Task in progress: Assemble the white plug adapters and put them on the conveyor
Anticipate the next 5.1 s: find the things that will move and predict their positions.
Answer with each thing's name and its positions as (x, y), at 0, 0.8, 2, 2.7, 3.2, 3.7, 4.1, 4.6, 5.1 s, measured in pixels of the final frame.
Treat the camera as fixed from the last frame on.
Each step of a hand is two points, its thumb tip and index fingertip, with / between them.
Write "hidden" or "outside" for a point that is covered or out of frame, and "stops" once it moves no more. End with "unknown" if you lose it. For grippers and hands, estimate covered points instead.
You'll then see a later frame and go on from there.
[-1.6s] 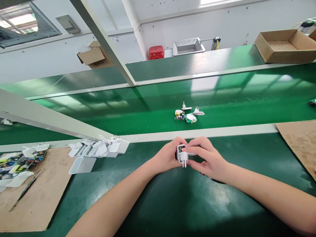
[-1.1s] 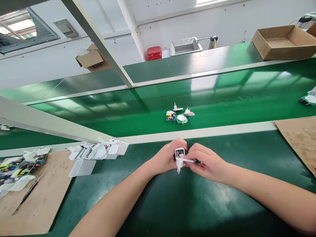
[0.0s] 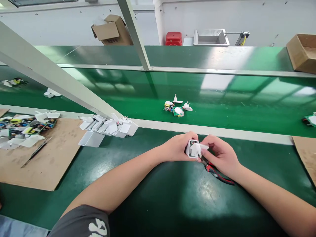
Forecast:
left hand: (201, 165)/(196, 145) (199, 142)/(190, 130) (200, 150)/(200, 131) (200, 150)/(198, 136) (200, 149)/(199, 137) (201, 150)/(200, 138) (200, 150)/(200, 138) (199, 157)/(204, 147) (116, 158)/(116, 144)
right hand: (201, 150)/(200, 148) (199, 151)/(192, 140) (228, 143)/(221, 133) (244, 145)/(239, 136) (235, 151)/(233, 143) (239, 156)/(236, 147) (254, 153)/(255, 143) (233, 152)/(228, 143) (191, 109)/(190, 102)

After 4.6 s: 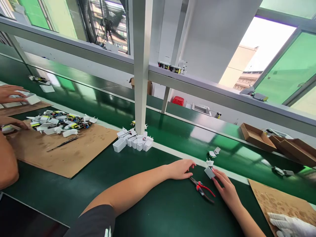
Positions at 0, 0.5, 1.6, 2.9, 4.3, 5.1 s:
white plug adapter: (209, 172) (189, 146) (166, 122) stops
white adapter shell: (119, 145) (119, 145) (134, 160) (190, 159) stops
left hand: (192, 177)/(196, 170) (142, 159)/(145, 150) (135, 163)/(133, 164) (193, 166)/(191, 157) stops
right hand: (214, 180)/(211, 171) (189, 144)/(188, 140) unknown

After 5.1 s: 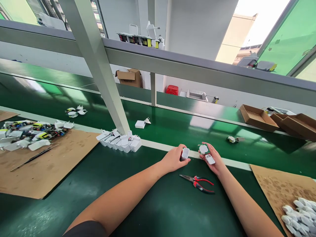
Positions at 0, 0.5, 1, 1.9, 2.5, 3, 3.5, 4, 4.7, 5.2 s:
white adapter shell: (185, 153) (185, 153) (183, 151) (183, 151) (183, 150) (181, 148) (182, 150) (184, 154) (186, 157) (187, 159)
circuit board with white plug cap: (205, 151) (206, 155) (202, 152) (201, 147) (200, 147) (196, 154) (198, 156) (203, 147) (198, 151) (194, 156)
left hand: (189, 161)/(187, 150) (189, 160)/(187, 150) (187, 157)/(184, 149) (187, 156)/(184, 148) (187, 156)/(184, 148) (186, 154)/(183, 147) (187, 156)/(184, 148) (189, 161)/(187, 150) (192, 169)/(189, 155) (191, 171)/(191, 157)
right hand: (207, 145)/(203, 143) (207, 147)/(202, 149) (204, 148)/(202, 148) (206, 151)/(203, 142) (207, 155)/(202, 144) (197, 157)/(194, 152) (192, 160)/(195, 155) (207, 148)/(203, 144) (201, 153)/(198, 146) (196, 160)/(194, 150)

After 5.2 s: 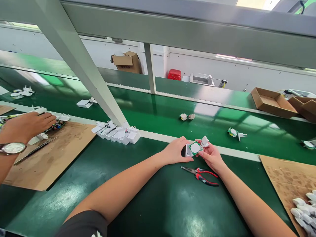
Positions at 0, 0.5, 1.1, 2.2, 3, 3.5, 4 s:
right hand: (199, 152)/(197, 141) (196, 156)/(197, 144) stops

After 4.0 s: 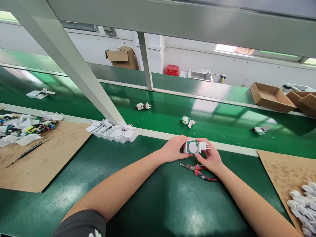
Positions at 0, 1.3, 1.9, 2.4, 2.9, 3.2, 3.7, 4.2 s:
circuit board with white plug cap: (194, 147) (198, 145) (196, 147) (198, 145) (199, 143) (200, 144) (195, 147) (193, 149)
left hand: (192, 156)/(194, 142) (192, 156)/(194, 142) (190, 156)/(193, 143) (191, 157)/(188, 144) (193, 156)/(191, 147) (191, 151)/(188, 146) (190, 157)/(190, 144) (192, 161)/(191, 146)
right hand: (195, 154)/(196, 143) (199, 151)/(201, 140) (196, 154)/(198, 142) (198, 152)/(201, 140) (199, 149)/(202, 139) (200, 149)/(203, 139) (197, 154)/(198, 141) (194, 157)/(195, 144)

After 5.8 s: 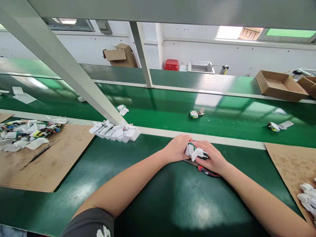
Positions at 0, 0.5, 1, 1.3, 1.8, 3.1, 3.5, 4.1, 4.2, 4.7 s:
white adapter shell: (189, 150) (189, 150) (188, 150) (188, 146) (187, 142) (186, 143) (188, 144) (183, 138) (184, 139) (188, 142)
circuit board with white plug cap: (194, 152) (194, 152) (193, 152) (192, 145) (190, 140) (189, 140) (191, 141) (185, 135) (186, 136) (191, 137)
left hand: (192, 156)/(191, 146) (192, 156)/(192, 145) (196, 158)/(193, 145) (196, 155)/(192, 142) (195, 152)/(190, 141) (194, 152)/(189, 141) (192, 152)/(190, 141) (192, 144)/(184, 134) (192, 146)/(185, 135) (193, 150)/(192, 135)
right hand: (195, 158)/(194, 144) (195, 157)/(194, 144) (193, 159)/(190, 143) (195, 154)/(193, 140) (196, 154)/(190, 145) (196, 152)/(187, 145) (196, 151)/(189, 141) (197, 152)/(190, 143) (197, 153)/(190, 143) (194, 153)/(187, 140)

